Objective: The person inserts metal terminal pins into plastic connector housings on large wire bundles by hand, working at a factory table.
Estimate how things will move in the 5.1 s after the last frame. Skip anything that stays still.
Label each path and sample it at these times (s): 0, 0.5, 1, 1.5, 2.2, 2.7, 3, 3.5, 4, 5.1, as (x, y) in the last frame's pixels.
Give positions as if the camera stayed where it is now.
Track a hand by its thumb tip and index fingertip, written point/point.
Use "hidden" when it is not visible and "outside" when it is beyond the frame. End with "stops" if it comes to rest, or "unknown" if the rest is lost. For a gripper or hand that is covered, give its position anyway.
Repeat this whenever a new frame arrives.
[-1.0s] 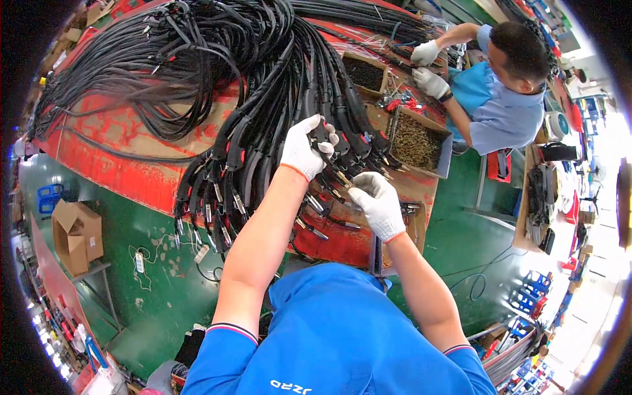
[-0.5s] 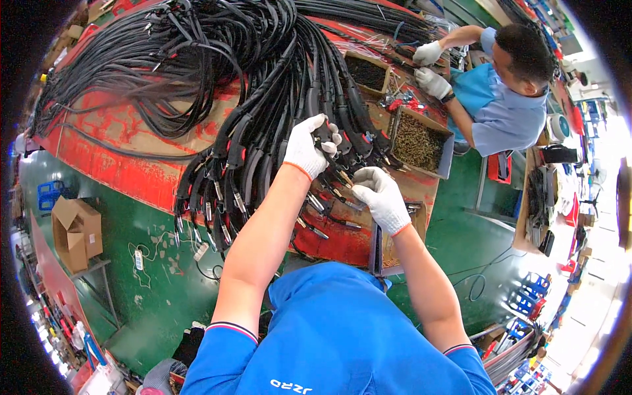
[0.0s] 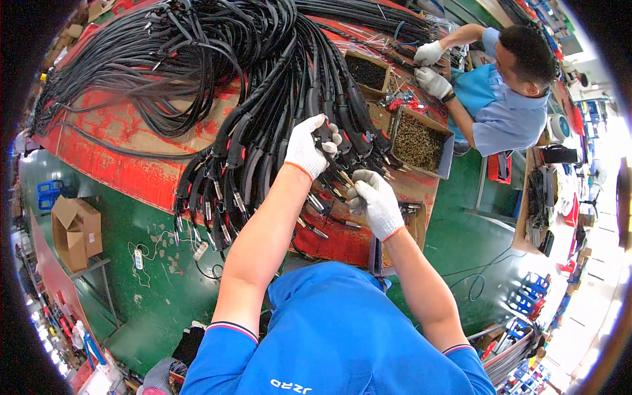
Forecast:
right hand: (360, 182)/(356, 176) (360, 177)/(353, 175) (360, 179)/(354, 195) (357, 182)/(350, 190) (363, 184)/(360, 190) (360, 179)/(362, 179) (361, 182)/(361, 184) (359, 178)/(358, 185) (352, 181)/(345, 187) (354, 189)/(357, 185)

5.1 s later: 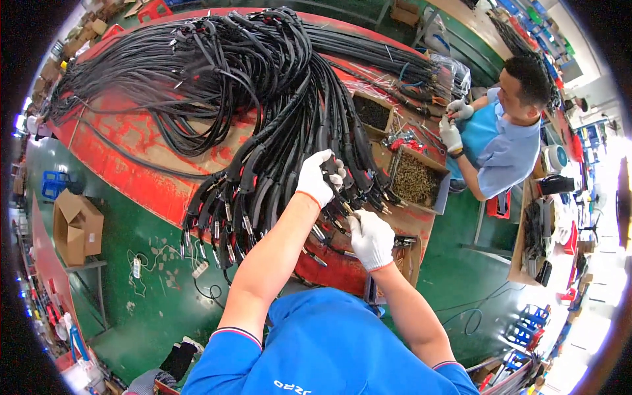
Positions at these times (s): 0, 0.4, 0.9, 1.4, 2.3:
black welding torch with cable: (329, 168) (328, 165) (323, 166) (328, 162) (314, 147)
small copper contact tip: (352, 213) (350, 212) (350, 219) (357, 216) (339, 196)
left hand: (331, 151)/(335, 156) (330, 150)/(335, 154) (325, 151)/(329, 156) (328, 147)/(335, 150) (313, 130)/(325, 137)
right hand: (355, 219)/(358, 215) (355, 215)/(349, 222) (395, 268)/(398, 266) (383, 265)/(389, 264) (365, 210)/(355, 197)

